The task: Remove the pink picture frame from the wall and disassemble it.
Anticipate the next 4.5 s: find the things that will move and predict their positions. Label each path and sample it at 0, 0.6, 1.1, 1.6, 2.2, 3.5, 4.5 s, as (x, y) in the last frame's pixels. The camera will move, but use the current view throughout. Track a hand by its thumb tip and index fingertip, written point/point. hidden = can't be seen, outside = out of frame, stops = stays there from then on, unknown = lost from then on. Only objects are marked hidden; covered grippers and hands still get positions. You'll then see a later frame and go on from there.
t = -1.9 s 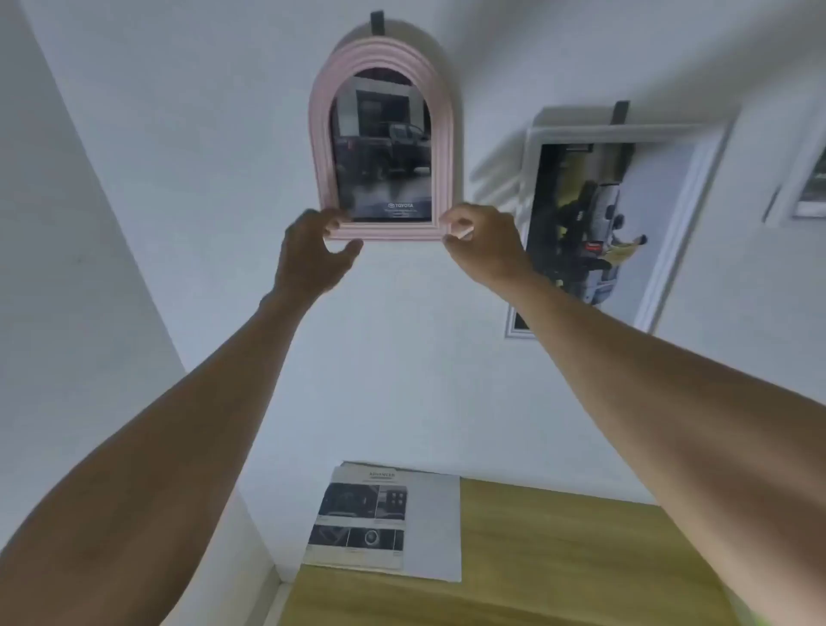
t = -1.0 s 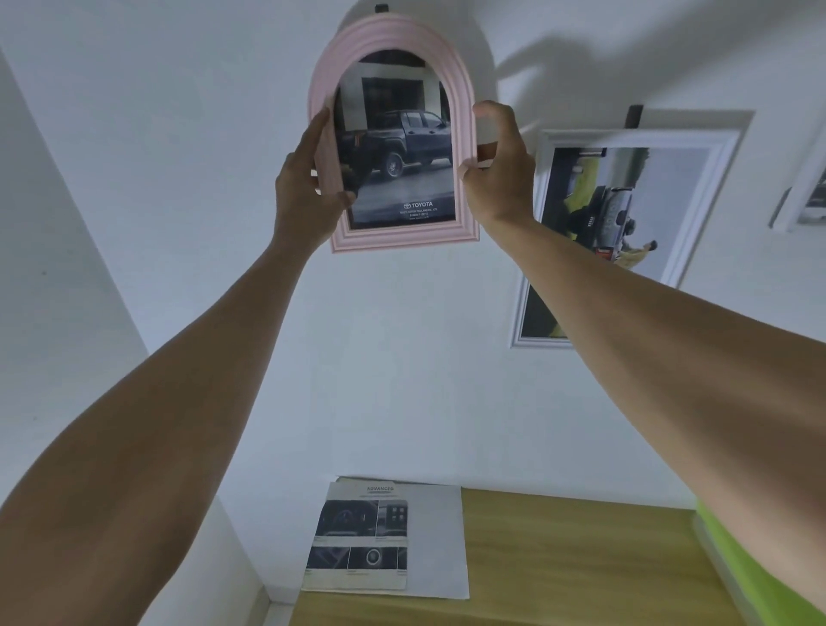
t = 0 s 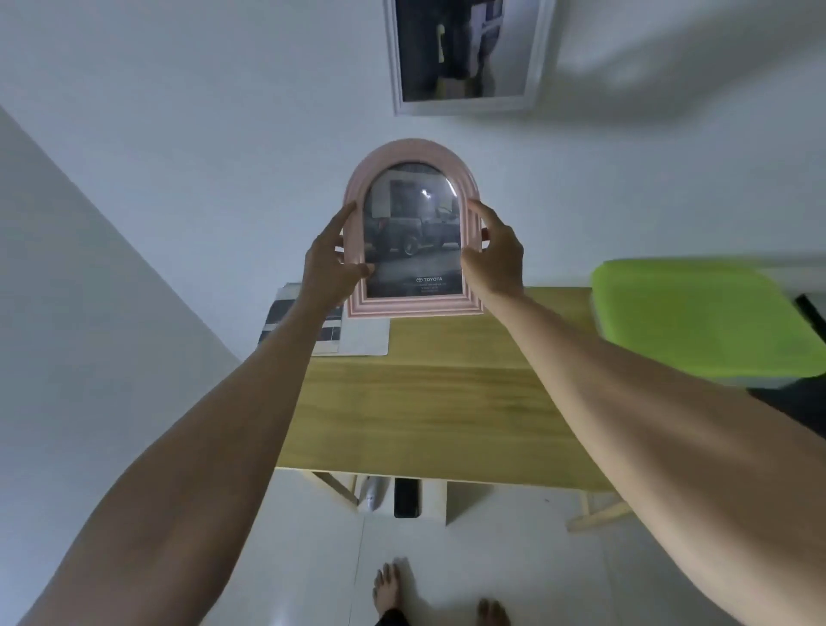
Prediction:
pink arched picture frame: (413, 230) (447, 359) (433, 345) (442, 343) (442, 324) (432, 396) (431, 394)
brown arched backing board: hidden hidden hidden hidden (437, 325) (432, 396) (434, 396)
arched black truck picture with pale back: (413, 231) (447, 358) (435, 345) (447, 348) hidden hidden hidden
left hand: (372, 270)/(353, 207) (410, 398)/(401, 351) (412, 371)/(400, 322) (429, 367)/(420, 310) (411, 332)/(404, 299) (402, 396)/(392, 368) (423, 450)/(388, 370)
right hand: (475, 258)/(471, 205) (499, 376)/(494, 337) (427, 304)/(440, 279) (416, 286)/(433, 265) (472, 271)/(463, 249) (461, 380)/(473, 358) (423, 365)/(439, 342)

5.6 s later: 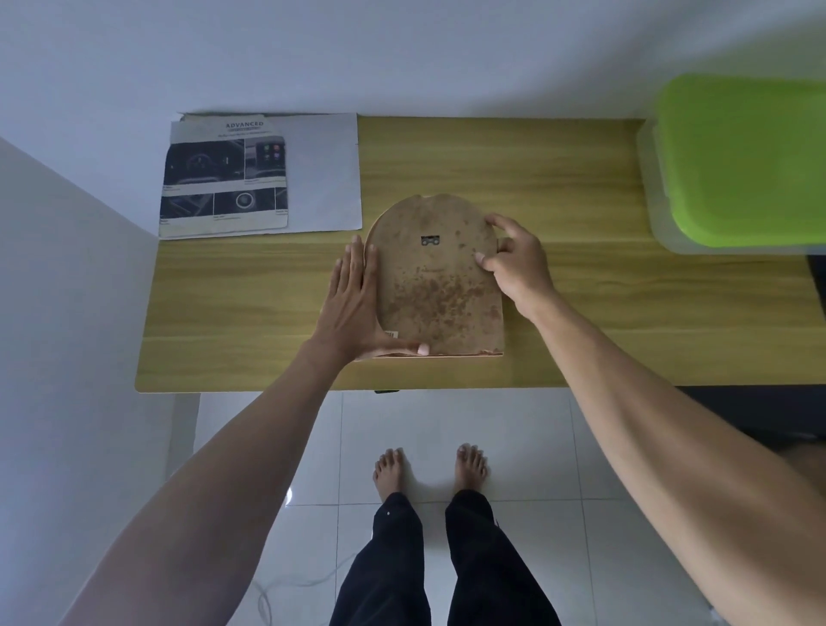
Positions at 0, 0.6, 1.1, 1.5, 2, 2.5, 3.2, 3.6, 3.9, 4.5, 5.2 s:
brown arched backing board: (435, 276) (490, 239) (570, 284) stops
arched black truck picture with pale back: hidden (431, 278) (431, 278) (431, 278) (431, 278) (431, 278) (422, 272) (422, 270) (426, 262) (449, 256) (655, 326)
left hand: (429, 348)/(369, 246) (472, 250)/(433, 190) (544, 284)/(520, 238) (539, 287)/(527, 258) (536, 268)/(518, 240) (435, 292)/(397, 275) (431, 298)/(394, 272) (432, 299)/(394, 271) (417, 277)/(375, 250) (413, 269)/(393, 229) (647, 331)/(633, 291)
right hand: (479, 260)/(488, 218) (541, 226)/(560, 183) (612, 274)/(630, 242) (610, 274)/(628, 248) (610, 267)/(621, 242) (487, 286)/(484, 255) (472, 287)/(470, 255) (472, 275)/(465, 248) (482, 265)/(471, 232) (512, 269)/(516, 222) (745, 349)/(748, 306)

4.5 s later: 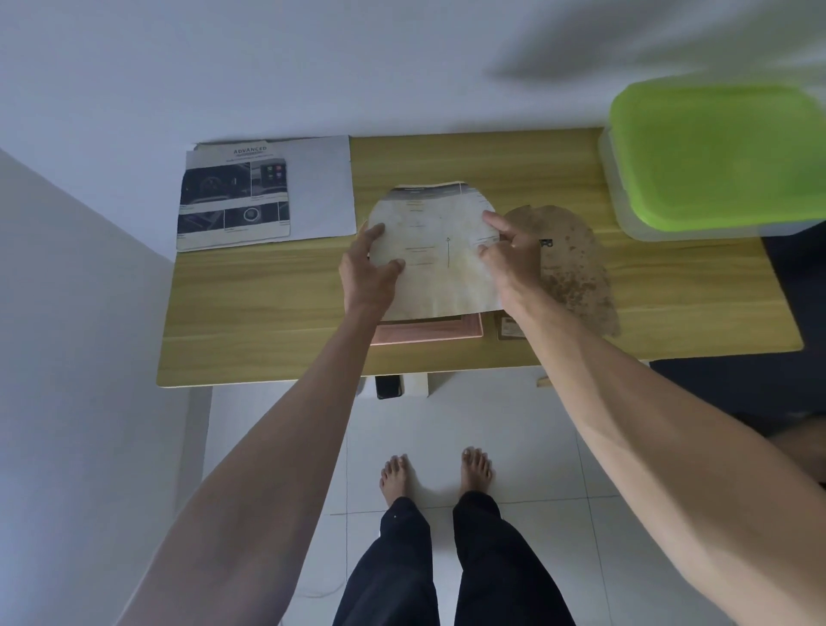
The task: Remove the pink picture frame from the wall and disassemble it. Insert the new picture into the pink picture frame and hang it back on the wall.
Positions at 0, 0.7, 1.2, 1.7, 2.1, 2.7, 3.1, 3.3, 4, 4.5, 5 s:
arched black truck picture with pale back: (435, 253) (633, 309) (657, 304) (652, 304) (683, 299) stops
arched car brochure picture: (235, 196) (235, 196) (235, 196) (235, 196) (235, 196) (235, 196) (246, 197) (246, 196) (268, 161) (358, 183) (415, 270)
left hand: (401, 263)/(382, 229) (615, 308)/(600, 274) (647, 306)/(629, 275) (646, 297)/(637, 286) (533, 254)/(527, 236) (235, 209)/(217, 202) (228, 217)/(200, 210) (228, 218)/(200, 211) (228, 168)/(212, 164) (321, 211)/(310, 181) (387, 289)/(363, 260)
right hand: (489, 259)/(490, 217) (708, 321)/(708, 283) (739, 304)/(738, 271) (727, 301)/(726, 280) (631, 259)/(629, 240) (335, 206)/(329, 184) (282, 206)/(282, 188) (270, 203)/(273, 181) (299, 171)/(289, 129) (410, 197)/(404, 157) (457, 282)/(464, 241)

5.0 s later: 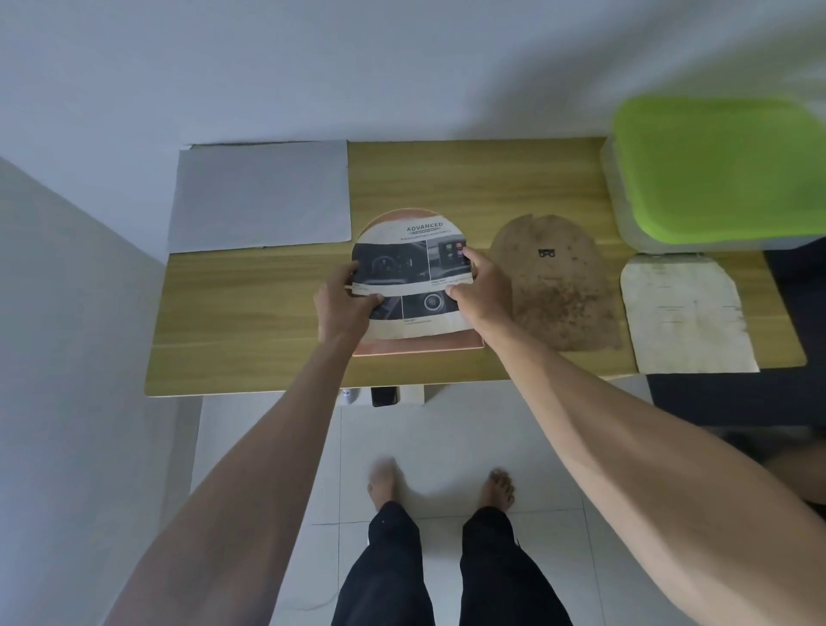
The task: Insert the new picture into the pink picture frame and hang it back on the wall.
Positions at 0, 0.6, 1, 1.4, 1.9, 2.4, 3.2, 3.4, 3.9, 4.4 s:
brown arched backing board: (554, 284) (554, 284) (554, 284) (554, 284) (557, 285) (536, 249) (412, 283) stops
left hand: (383, 297)/(359, 267) (380, 300)/(354, 270) (461, 279)/(436, 245) (571, 297)/(511, 262) (544, 290)/(509, 260) (522, 246)/(477, 212) (383, 289)/(349, 249) (383, 287)/(351, 248) (390, 286)/(359, 251) (395, 300)/(360, 252)
right hand: (455, 291)/(463, 248) (458, 301)/(464, 262) (512, 273)/(521, 243) (595, 290)/(601, 262) (590, 287)/(606, 259) (566, 254)/(592, 221) (438, 281)/(459, 246) (439, 280)/(462, 245) (443, 283)/(465, 253) (441, 299)/(465, 253)

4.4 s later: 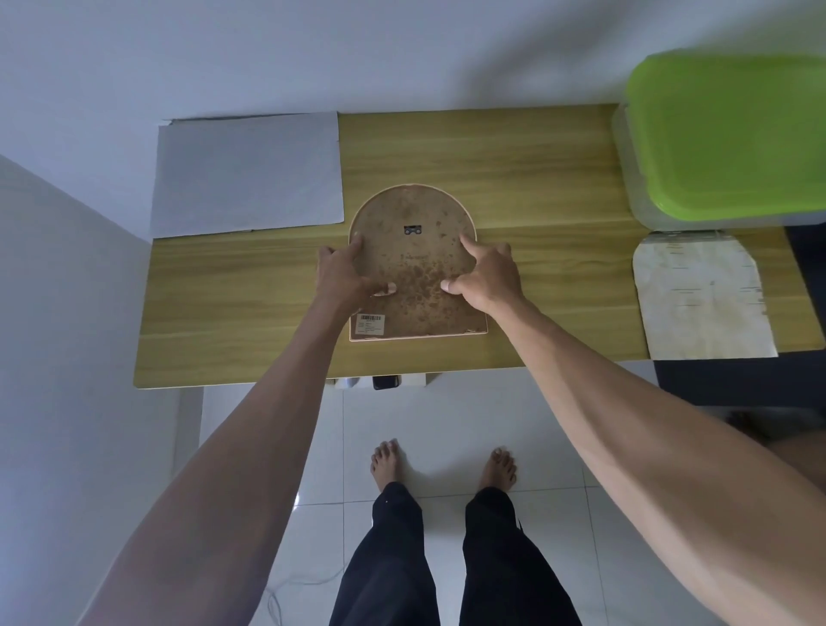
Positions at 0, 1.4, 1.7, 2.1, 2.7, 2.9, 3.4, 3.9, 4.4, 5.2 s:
pink arched picture frame: (416, 263) (418, 263) (414, 235) (420, 157) (399, 117) (387, 102) outside hidden hidden hidden
brown arched backing board: (416, 263) (418, 263) (414, 235) (416, 190) hidden hidden hidden hidden hidden hidden
arched car brochure picture: hidden hidden hidden hidden (399, 117) (387, 102) outside hidden hidden hidden
left hand: (392, 286)/(355, 234) (405, 305)/(362, 253) (407, 293)/(367, 241) (455, 88)/(403, 44) (321, 129)/(311, 27) (295, 113)/(280, 10) unknown
right hand: (441, 283)/(466, 234) (456, 279)/(468, 235) (459, 235)/(490, 164) (433, 179)/(474, 69) (473, 96)/(477, 61) (465, 86)/(460, 43) outside unknown

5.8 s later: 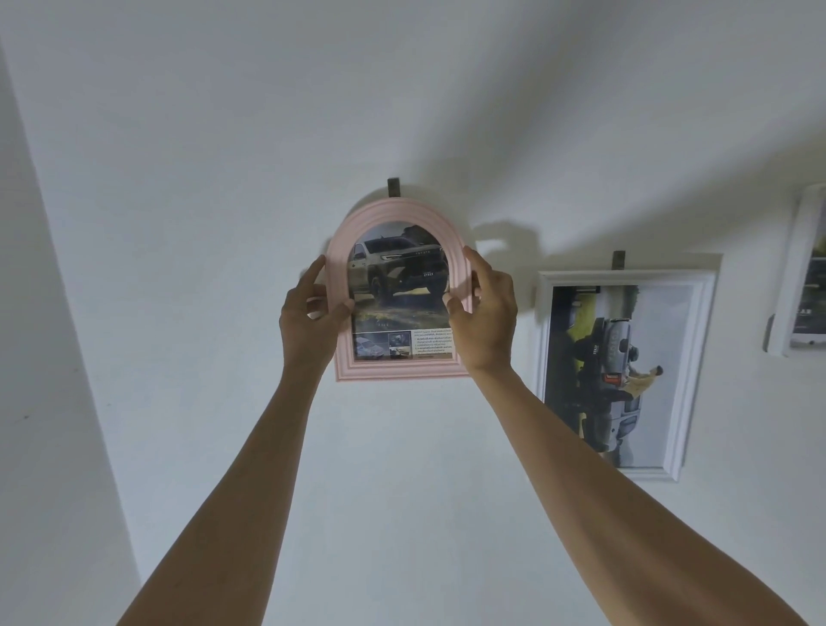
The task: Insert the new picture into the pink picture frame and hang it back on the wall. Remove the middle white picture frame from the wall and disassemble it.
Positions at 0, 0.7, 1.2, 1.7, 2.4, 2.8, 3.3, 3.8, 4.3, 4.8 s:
large white rectangular picture frame: (619, 373) (619, 373) (619, 373) (627, 375) (645, 387) (656, 519) outside outside outside outside
left hand: (348, 302)/(323, 263) (359, 307)/(309, 276) (566, 337)/(527, 296) (562, 366)/(549, 313) (552, 381)/(550, 316) (559, 496)/(550, 430) outside outside outside outside
right hand: (449, 294)/(468, 249) (493, 297)/(508, 257) (679, 331)/(698, 298) (709, 371)/(703, 342) (742, 379)/(733, 341) (772, 511)/(749, 465) outside outside outside outside

